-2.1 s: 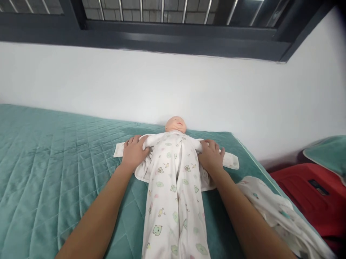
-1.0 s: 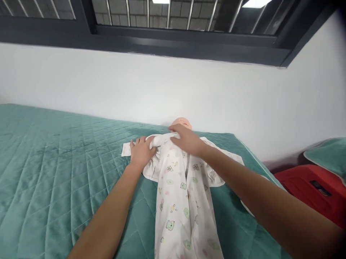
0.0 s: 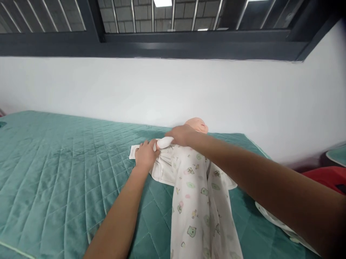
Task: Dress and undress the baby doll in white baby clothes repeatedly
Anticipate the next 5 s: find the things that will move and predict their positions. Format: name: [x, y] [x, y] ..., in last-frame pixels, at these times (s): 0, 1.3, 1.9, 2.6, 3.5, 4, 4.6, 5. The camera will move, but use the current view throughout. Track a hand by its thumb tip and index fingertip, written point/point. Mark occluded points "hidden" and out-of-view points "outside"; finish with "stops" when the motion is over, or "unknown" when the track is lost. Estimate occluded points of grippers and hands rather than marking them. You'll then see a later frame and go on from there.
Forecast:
baby doll: hidden [188, 148] [190, 144] [190, 144] [184, 141] [181, 144] [179, 144] [175, 139]
white baby shirt with pale print: [164, 168] [161, 166] [162, 172] [157, 172] [217, 176] [216, 177] [216, 175] [212, 169]
left hand: [158, 149]/[157, 140] [153, 144]/[155, 139] [162, 147]/[161, 137] [158, 143]/[158, 135] [209, 147]/[209, 148] [216, 155]/[216, 150] [215, 151]/[215, 145] [208, 140]/[209, 136]

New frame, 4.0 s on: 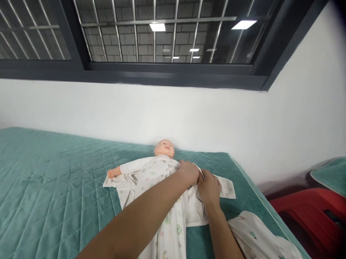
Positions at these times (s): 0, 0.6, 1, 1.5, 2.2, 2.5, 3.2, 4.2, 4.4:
baby doll: [161, 165] [158, 166] [152, 162] [154, 166] [158, 166] [160, 163] stops
white baby pants with green animal print: [168, 223] [168, 223] [168, 223] [168, 223] [168, 223] [168, 223] [155, 209] [154, 222] [153, 223]
white baby shirt with pale print: [194, 205] [194, 203] [190, 196] [192, 197] [191, 196] [187, 195] [196, 193] stops
left hand: [193, 180]/[194, 174] [192, 176]/[192, 168] [183, 165]/[185, 160] [191, 175]/[188, 166] [160, 164]/[162, 160] [141, 164]/[143, 164] [142, 163]/[143, 160] [144, 169]/[148, 168] [142, 171]/[148, 172]
right hand: [200, 172]/[197, 174] [205, 170]/[201, 171] [209, 170]/[206, 168] [208, 171]/[208, 167] [206, 169]/[206, 166] [197, 168]/[196, 164] [173, 171]/[173, 168] [171, 173]/[172, 174] [171, 172]/[174, 170]

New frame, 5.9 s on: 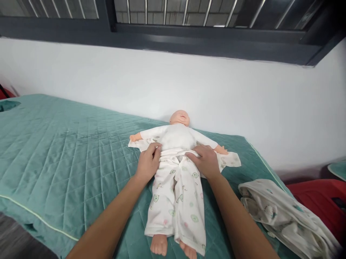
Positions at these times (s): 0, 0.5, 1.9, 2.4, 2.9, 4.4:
white baby pants with green animal print: [176, 193] [177, 198] [177, 195] [174, 204] [172, 215] hidden
left hand: [160, 147]/[162, 146] [166, 158]/[163, 154] [168, 177]/[165, 166] [166, 181]/[163, 177] [162, 240]/[163, 192] unknown
right hand: [186, 151]/[192, 157] [190, 168]/[196, 177] [192, 175]/[191, 171] [188, 190]/[188, 187] [177, 235]/[182, 205] unknown

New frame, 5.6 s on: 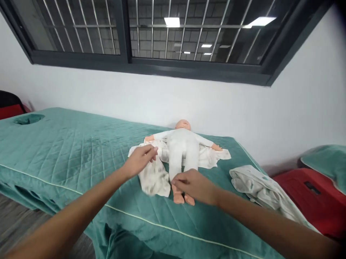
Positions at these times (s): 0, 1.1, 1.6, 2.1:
baby doll: [183, 144] [148, 129] [122, 127] [120, 130]
white baby pants with green animal print: [151, 173] [136, 139] [136, 139] [145, 169]
white baby shirt with pale print: [207, 157] [207, 157] [207, 157] [179, 149]
left hand: [159, 144]/[156, 156] [140, 127]/[145, 135] [110, 126]/[115, 136] [143, 162]/[151, 157]
right hand: [174, 177]/[178, 191] [149, 114]/[150, 120] unknown

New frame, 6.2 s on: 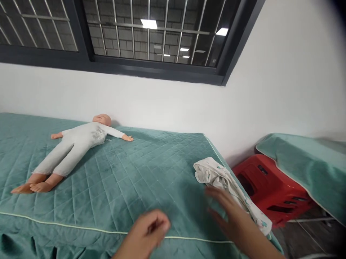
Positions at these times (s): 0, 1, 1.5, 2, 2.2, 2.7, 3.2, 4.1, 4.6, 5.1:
white baby shirt with teal print: [217, 176] [179, 169] [175, 164] [169, 174] [169, 174] [172, 179] [167, 152] [159, 174] [162, 159] [162, 158]
white baby pants with teal print: [238, 193] [164, 176] [165, 176] [226, 178] [223, 179] [227, 178] stops
right hand: [209, 210]/[205, 194] [178, 145]/[173, 138] [169, 172]/[168, 165] [223, 176]/[222, 166] [221, 184]/[220, 170] [175, 155]/[170, 143] [201, 139]/[188, 134] [165, 159]/[168, 153] [169, 149]/[173, 141] [167, 147]/[172, 142]

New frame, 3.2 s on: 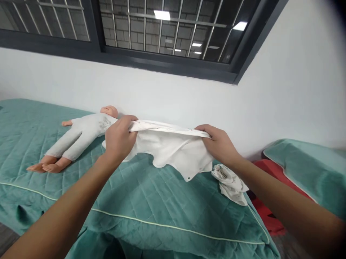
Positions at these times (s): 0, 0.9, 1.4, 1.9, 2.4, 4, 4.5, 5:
white baby shirt with teal print: [170, 146] [161, 169] [164, 154] [164, 153] [164, 152] [164, 150] [163, 153] [164, 153]
left hand: [134, 126]/[137, 120] [152, 150]/[150, 146] [159, 139]/[155, 132] [159, 138]/[153, 134] [158, 141]/[151, 136] [120, 135]/[119, 136] [118, 133]/[117, 133] [117, 135]/[116, 135]
right hand: [206, 137]/[194, 131] [168, 155]/[172, 149] [172, 145]/[177, 137] [171, 143]/[176, 139] [170, 143]/[176, 140] [146, 141]/[146, 138] unknown

